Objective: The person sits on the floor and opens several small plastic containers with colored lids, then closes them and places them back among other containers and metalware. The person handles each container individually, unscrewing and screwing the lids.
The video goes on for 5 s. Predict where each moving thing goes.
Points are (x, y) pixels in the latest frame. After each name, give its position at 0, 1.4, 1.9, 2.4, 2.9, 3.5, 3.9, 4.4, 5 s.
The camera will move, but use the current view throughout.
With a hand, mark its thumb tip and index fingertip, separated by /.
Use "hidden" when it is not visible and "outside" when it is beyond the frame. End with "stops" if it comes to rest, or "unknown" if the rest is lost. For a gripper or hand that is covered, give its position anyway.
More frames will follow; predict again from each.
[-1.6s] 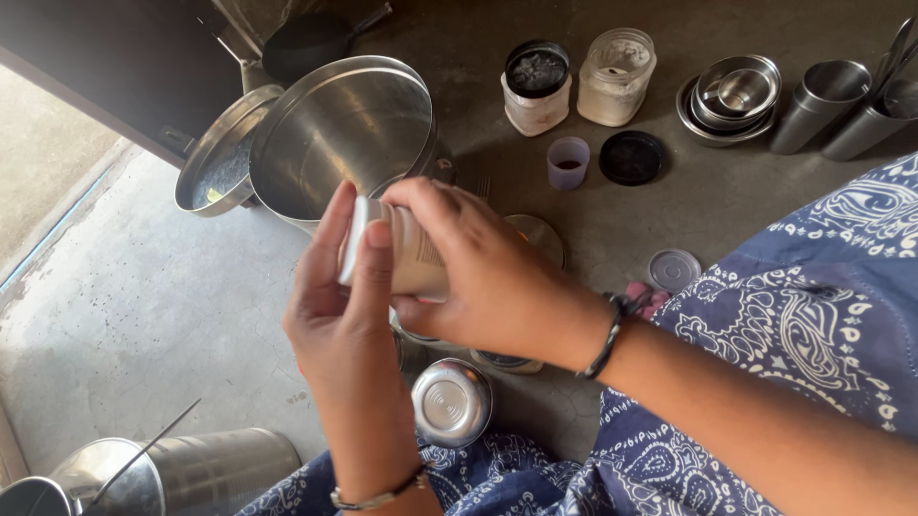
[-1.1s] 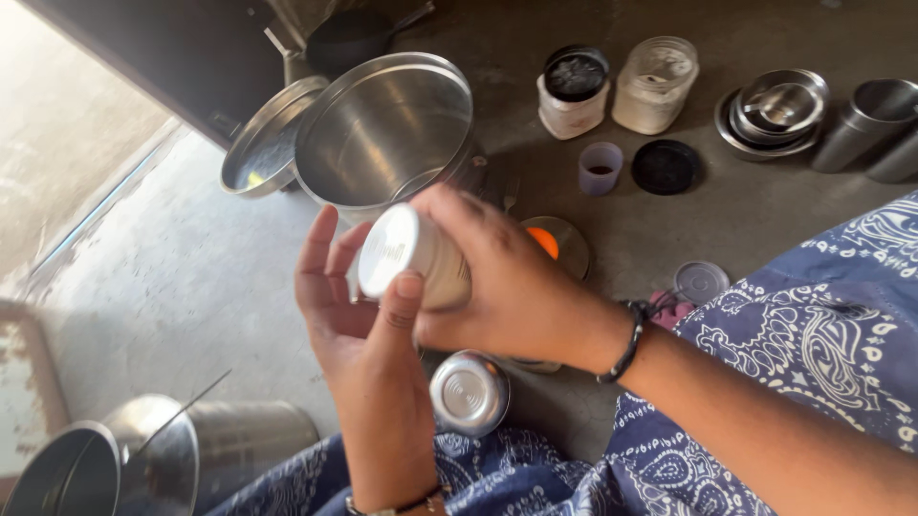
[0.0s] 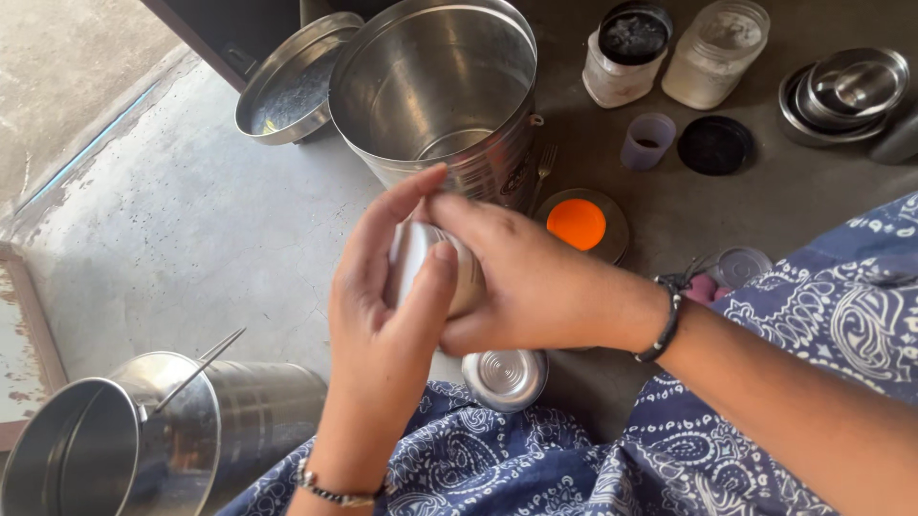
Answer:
small jar of beige powder: (459, 278) (444, 293) (445, 297) (489, 287) (485, 296) (491, 340) (491, 341) (502, 340) (568, 338)
white screw lid: hidden hidden (405, 265) (474, 261) (469, 293) (485, 331) (491, 333) (502, 332) (579, 334)
left hand: (453, 237)/(436, 178) (407, 233)/(412, 235) (410, 241)/(407, 241) (470, 245)/(458, 239) (484, 304)/(439, 235) (498, 350)/(443, 278) (497, 355)/(455, 293) (492, 349)/(450, 288) (469, 309)/(453, 263)
right hand: (438, 337)/(410, 225) (417, 381)/(381, 295) (400, 373)/(406, 263) (458, 356)/(448, 317) (464, 362)/(431, 274) (503, 348)/(483, 317) (505, 364)/(488, 324) (504, 356)/(487, 325) (512, 308)/(488, 284)

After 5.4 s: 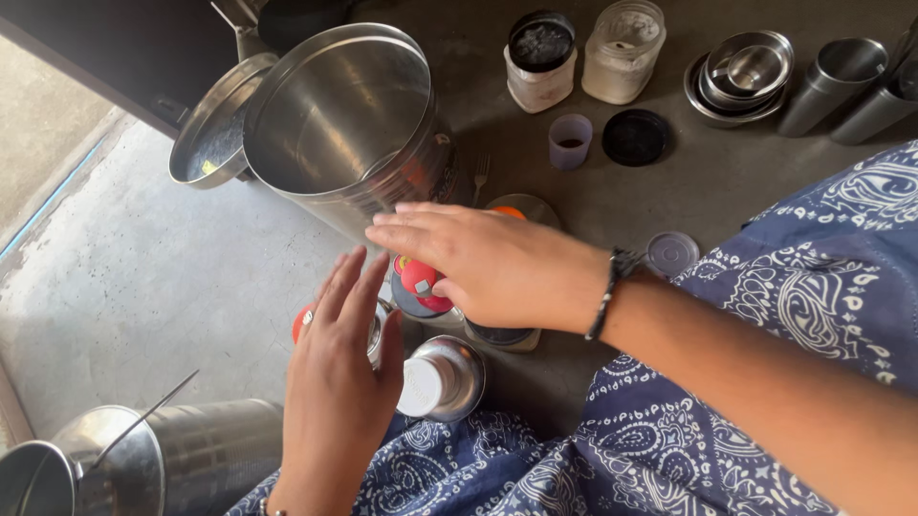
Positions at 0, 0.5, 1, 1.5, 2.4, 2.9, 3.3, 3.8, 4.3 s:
translucent purple lid: (671, 254) (671, 254) (671, 254) (671, 254) (648, 251) (620, 216) (616, 148) (609, 134) (600, 149)
left hand: (394, 317)/(379, 252) (470, 222)/(435, 117) (623, 153)/(607, 31) (687, 166)/(666, 72) (649, 248)/(623, 244) (604, 232)/(596, 236) (593, 163)/(586, 164) (559, 148)/(545, 128) (560, 170)/(558, 152)
right hand: (450, 284)/(374, 229) (516, 225)/(434, 109) (674, 166)/(616, 26) (713, 165)/(658, 73) (670, 264)/(661, 249) (629, 235)/(621, 225) (603, 166)/(597, 126) (595, 144)/(596, 118) (589, 166)/(589, 136)

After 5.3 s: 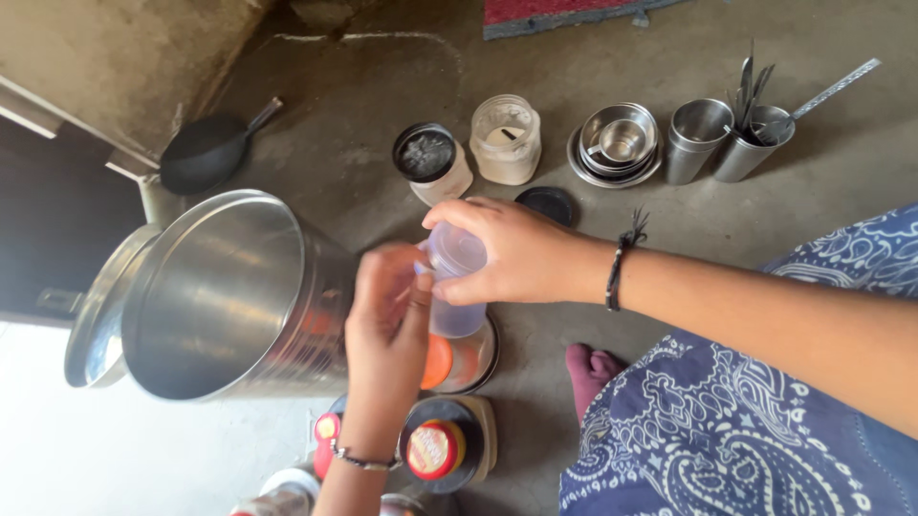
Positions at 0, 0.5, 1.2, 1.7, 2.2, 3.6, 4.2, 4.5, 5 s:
small translucent purple container: (453, 294) (325, 412) (272, 479) (270, 505) (265, 506) (290, 467) (267, 514) (281, 482) (317, 444)
translucent purple lid: (458, 248) (303, 377) (261, 417) outside (270, 449) (257, 493) outside (255, 500) (308, 440)
left hand: (431, 267)/(425, 245) (255, 362)/(343, 296) (218, 405)/(285, 367) (227, 368)/(341, 366) (326, 431)/(291, 341) (399, 395)/(306, 377) (391, 427)/(306, 397) (379, 405)/(301, 380) (380, 447)/(333, 381)
right hand: (448, 295)/(429, 222) (312, 389)/(313, 285) (278, 374)/(350, 342) (241, 491)/(296, 356) (237, 354)/(318, 357) (259, 466)/(306, 364) (259, 503)/(277, 379) (267, 477)/(288, 356) (330, 455)/(312, 357)

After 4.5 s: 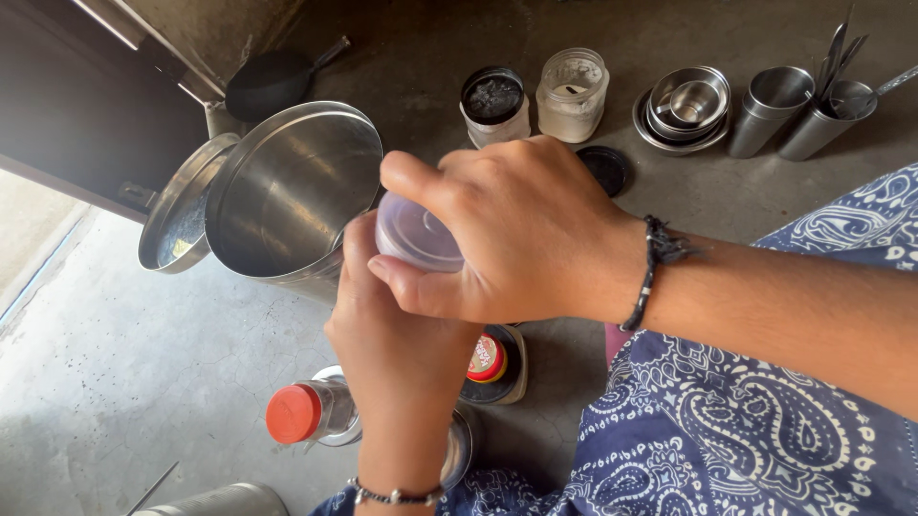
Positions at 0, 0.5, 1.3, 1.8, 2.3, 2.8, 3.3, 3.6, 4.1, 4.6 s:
small translucent purple container: (419, 254) (422, 266) (441, 269) (453, 270) (455, 269) (456, 283) stops
translucent purple lid: (422, 234) (423, 252) (440, 260) (452, 261) (454, 260) (453, 277) stops
left hand: (472, 251)/(406, 222) (447, 314)/(411, 255) (458, 300)/(429, 264) (463, 300)/(426, 251) (463, 300)/(425, 253) (457, 294)/(427, 245) (428, 267)/(423, 246) (423, 244)/(413, 265) (409, 225)/(397, 287) (430, 235)/(341, 164)
right hand: (385, 275)/(411, 185) (411, 303)/(409, 214) (459, 291)/(417, 256) (466, 296)/(432, 251) (474, 300)/(440, 244) (472, 298)/(432, 235) (462, 287)/(418, 222) (447, 260)/(451, 249) (434, 242)/(442, 237) (447, 253)/(398, 170)

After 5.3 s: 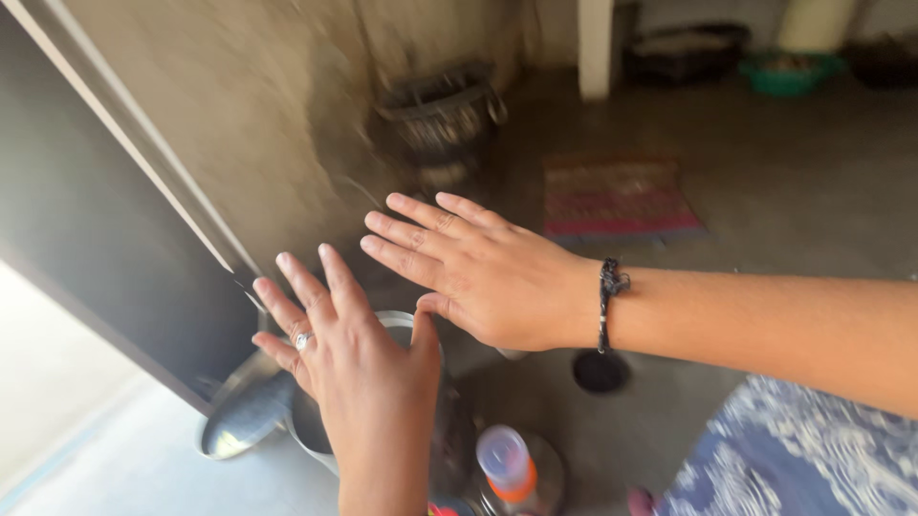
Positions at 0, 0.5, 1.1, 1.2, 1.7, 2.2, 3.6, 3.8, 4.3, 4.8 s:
left hand: (423, 309)/(320, 253) (201, 207)/outside unknown
right hand: (426, 309)/(372, 240) (139, 175)/outside unknown

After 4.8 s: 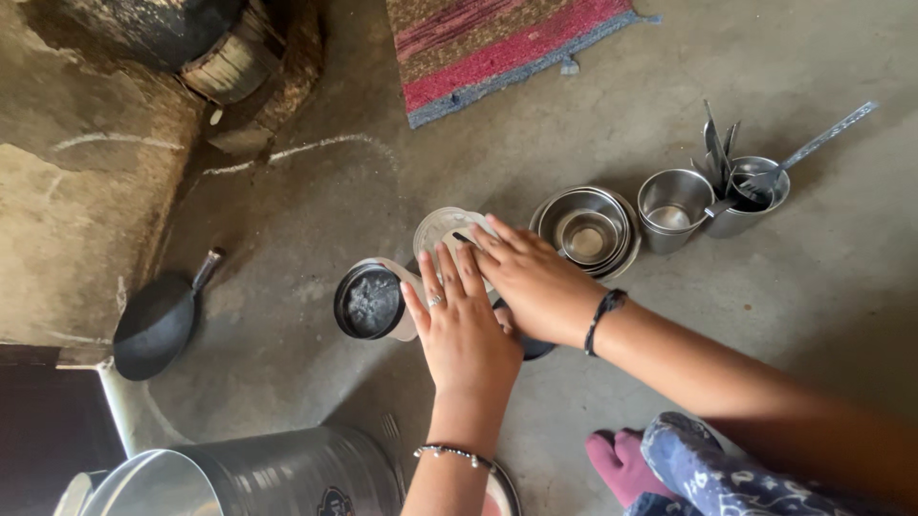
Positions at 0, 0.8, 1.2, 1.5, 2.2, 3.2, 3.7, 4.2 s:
black plastic lid: (528, 338) (514, 322) (502, 330) (465, 272) (455, 267) (450, 247) stops
clear square jar of flour with scoop: (448, 239) (448, 239) (448, 239) (448, 239) (448, 239) (448, 239) (436, 264) (435, 265)
left hand: (501, 314)/(456, 244) (511, 373)/(502, 320) (502, 347)/(476, 295) (483, 302)/(418, 225) (472, 311)/(411, 226) (475, 278)/(418, 206) (477, 272)/(436, 210) (486, 281)/(432, 218)
right hand: (499, 310)/(470, 242) (543, 347)/(527, 336) (500, 345)/(498, 328) (448, 248)/(442, 249) (433, 232)/(437, 232) (469, 253)/(439, 211) (463, 253)/(442, 211) (463, 264)/(446, 218)

